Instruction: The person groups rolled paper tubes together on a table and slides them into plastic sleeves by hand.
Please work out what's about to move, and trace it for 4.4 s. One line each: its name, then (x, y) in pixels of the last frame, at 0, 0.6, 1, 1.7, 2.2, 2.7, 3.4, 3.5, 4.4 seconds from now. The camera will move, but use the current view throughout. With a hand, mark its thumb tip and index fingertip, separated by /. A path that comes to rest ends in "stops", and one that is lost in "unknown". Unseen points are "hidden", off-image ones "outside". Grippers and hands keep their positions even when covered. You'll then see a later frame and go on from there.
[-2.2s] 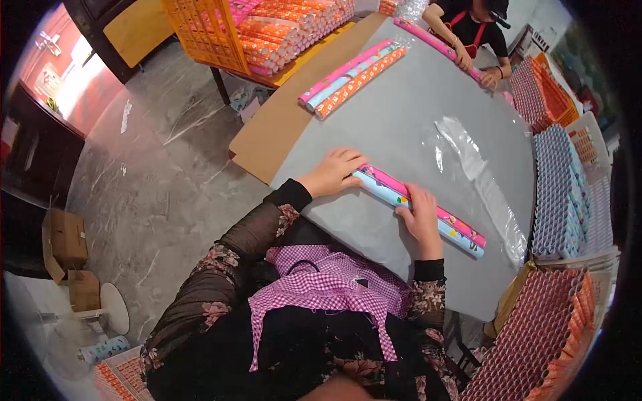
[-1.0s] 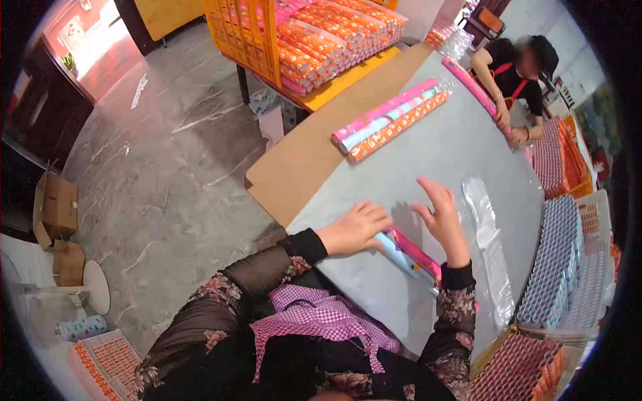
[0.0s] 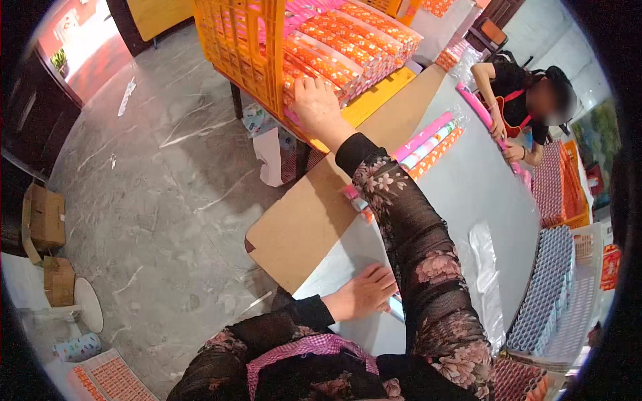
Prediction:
pink and blue paper tube bunch: (399, 309) (411, 312) (413, 314) (429, 330) (437, 332) (437, 328) (433, 325) (432, 323) (431, 319)
orange patterned paper tube: (293, 72) (300, 83) (297, 96) (389, 209) (410, 313) (416, 323) (410, 323) (410, 322) (414, 331)
left hand: (387, 310)/(396, 287) (386, 308)/(399, 283) (386, 309)/(400, 283) (388, 310)/(397, 290) (387, 301)/(394, 283) (382, 300)/(402, 280) (373, 289)/(402, 277) (373, 288)/(402, 275) (372, 313)/(402, 285)
right hand: (294, 107)/(301, 88) (324, 103)/(330, 99) (322, 115)/(333, 110) (423, 287)/(427, 278) (412, 382)/(423, 372) (434, 380)/(444, 371) (440, 374)/(449, 366) (441, 372)/(450, 363) (445, 362)/(453, 353)

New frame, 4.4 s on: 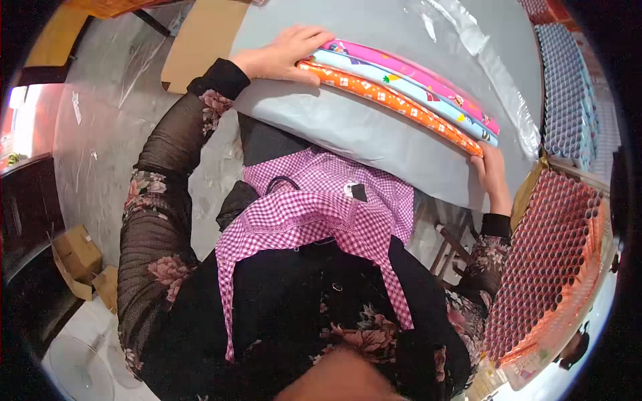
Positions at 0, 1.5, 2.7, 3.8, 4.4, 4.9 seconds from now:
left hand: (316, 83)/(333, 36) (322, 86)/(338, 43) (290, 30)/(299, 12) (314, 45)/(296, 56) (298, 46)/(290, 54) (293, 68)/(290, 67)
right hand: (474, 157)/(479, 143) (470, 146)/(479, 135) (365, 106)/(375, 56) (365, 103)/(374, 53) unknown

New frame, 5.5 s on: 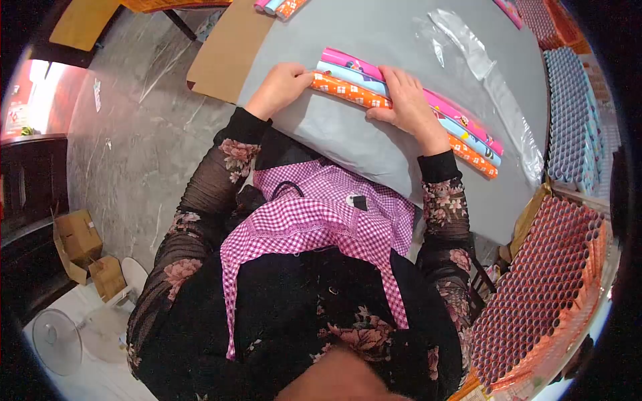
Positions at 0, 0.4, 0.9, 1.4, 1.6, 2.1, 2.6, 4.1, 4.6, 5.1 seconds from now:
pink and blue paper tube bunch: (417, 103) (419, 104) (431, 111) (441, 118) (443, 120) (456, 118) (464, 132) (455, 127) (453, 122) (450, 120)
orange patterned paper tube: (409, 115) (411, 116) (423, 126) (432, 137) (434, 138) (447, 133) (452, 147) (445, 143) (445, 137) (441, 133)
clear plastic sleeve: (473, 88) (473, 88) (473, 88) (473, 88) (473, 88) (473, 88) (473, 95) (418, 47) (335, 34) (283, 40)
left hand: (311, 76)/(306, 79) (314, 78)/(305, 69) (345, 110)/(360, 57) (357, 112)/(367, 71) (360, 112)/(370, 70) (395, 65)/(414, 43) (464, 59)/(472, 54) outside (227, 44)/(226, 44) (227, 41)/(221, 34)
right hand: (371, 113)/(381, 67) (372, 112)/(383, 67) (375, 114)/(387, 71) (364, 114)/(376, 71) (367, 112)/(380, 74) (386, 89)/(398, 70) (400, 96)/(409, 74) (394, 104)/(406, 76) stops

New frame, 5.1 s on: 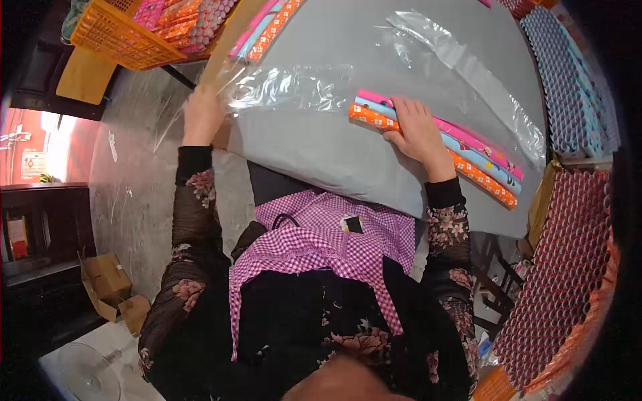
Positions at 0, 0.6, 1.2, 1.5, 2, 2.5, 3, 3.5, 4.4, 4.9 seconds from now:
clear plastic sleeve: (273, 88) (283, 88) (283, 88) (278, 90) (275, 90) (270, 95) (293, 82) (295, 87) (294, 86) (291, 83)
left hand: (220, 98)/(214, 92) (381, 126)/(383, 92) (374, 104)/(369, 81) (363, 88)/(345, 78) (340, 106)/(339, 88) (336, 87)/(334, 90) (366, 92)/(360, 92) (367, 100)/(362, 98) (359, 89)/(347, 89) (351, 85)/(344, 79)
right hand: (390, 133)/(393, 99) (389, 133)/(393, 96) (384, 127)/(389, 97) (383, 127)/(389, 96) (384, 127)/(390, 97) (384, 127)/(390, 96) (381, 134)/(380, 94) (382, 134)/(379, 96) (380, 133)/(380, 102) (380, 133)/(379, 101)

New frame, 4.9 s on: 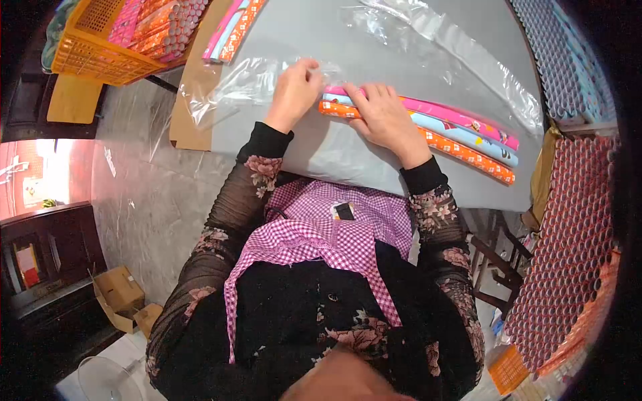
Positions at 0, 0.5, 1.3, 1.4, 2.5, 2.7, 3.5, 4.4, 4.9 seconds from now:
clear plastic sleeve: (257, 82) (259, 87) (259, 85) (259, 86) (252, 90) (252, 92) (253, 86) (251, 97) (252, 102)
left hand: (318, 74)/(312, 68) (349, 84)/(324, 68) (321, 75)/(322, 61) (324, 82)/(333, 69) (311, 83)/(303, 86) (319, 78)/(307, 85) (311, 93)/(309, 92) (313, 107)/(316, 102) (322, 109)/(324, 104)

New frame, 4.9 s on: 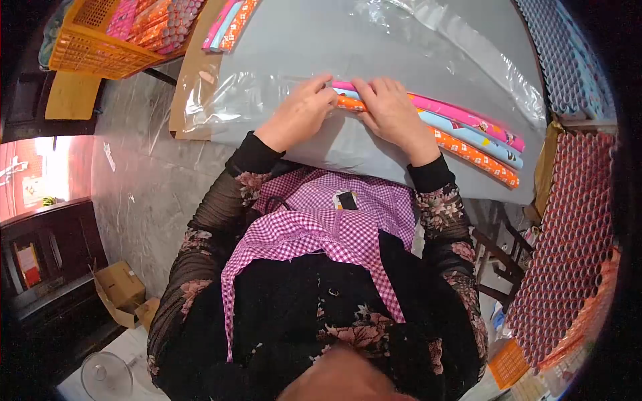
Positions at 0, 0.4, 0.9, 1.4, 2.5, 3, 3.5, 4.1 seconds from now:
pink and blue paper tube bunch: (435, 112) (436, 112) (435, 113) (438, 112) (424, 116) (409, 114) (378, 101) (430, 110)
orange patterned paper tube: (431, 131) (431, 131) (429, 131) (430, 133) (413, 136) (396, 133) (367, 118) (418, 129)
clear plastic sleeve: (255, 98) (258, 92) (257, 84) (264, 75) (251, 72) (276, 70) (285, 83) (332, 78)
left hand: (328, 105)/(331, 100) (341, 99)/(340, 88) (331, 85)/(323, 82) (350, 81)/(349, 75) (354, 92)/(352, 86) (391, 114)/(387, 109) (418, 137)/(416, 132) (289, 115)/(283, 89)
right hand: (362, 110)/(356, 81) (358, 109)/(353, 80) (357, 103)/(352, 76) (355, 90)/(352, 64) (446, 158)/(455, 116) (423, 154)/(437, 116) (403, 135)/(409, 100) (446, 159)/(458, 122)

